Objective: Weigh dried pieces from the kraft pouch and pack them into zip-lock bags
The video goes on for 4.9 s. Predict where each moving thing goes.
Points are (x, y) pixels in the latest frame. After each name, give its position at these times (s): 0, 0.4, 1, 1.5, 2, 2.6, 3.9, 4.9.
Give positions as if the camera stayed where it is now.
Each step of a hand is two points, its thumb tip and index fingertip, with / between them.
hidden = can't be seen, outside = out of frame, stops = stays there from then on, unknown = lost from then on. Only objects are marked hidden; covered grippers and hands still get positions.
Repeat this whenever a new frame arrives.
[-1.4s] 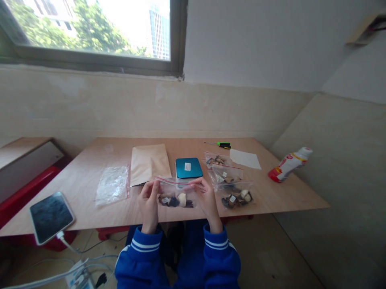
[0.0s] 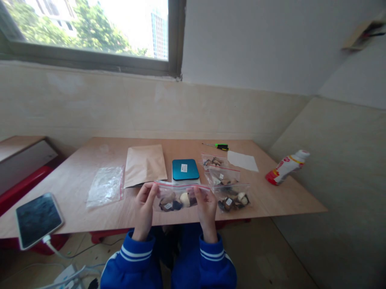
clear zip-lock bag of dried pieces: (177, 198) (175, 199) (175, 201) (176, 202) (170, 202) (168, 201) (171, 187) (213, 172)
left hand: (156, 186)/(158, 191) (162, 189)/(161, 192) (164, 192)/(163, 193) (166, 195)/(166, 196) (165, 196)/(166, 197) (162, 193)/(162, 192) (158, 175)/(158, 180) (169, 171)/(175, 173)
right hand: (194, 187)/(190, 189) (191, 185)/(188, 185) (190, 191)/(188, 194) (188, 191)/(187, 195) (177, 194)/(178, 192) (171, 195)/(171, 188) (178, 179)/(175, 182) (230, 154)/(225, 159)

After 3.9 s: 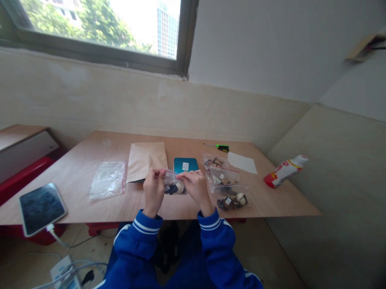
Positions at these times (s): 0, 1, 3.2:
clear zip-lock bag of dried pieces: (173, 184) (215, 172) (213, 168)
left hand: (162, 171)/(162, 176) (173, 168)/(178, 170) (150, 165)/(153, 161)
right hand: (180, 176)/(177, 179) (232, 155)/(227, 159) (146, 167)/(142, 165)

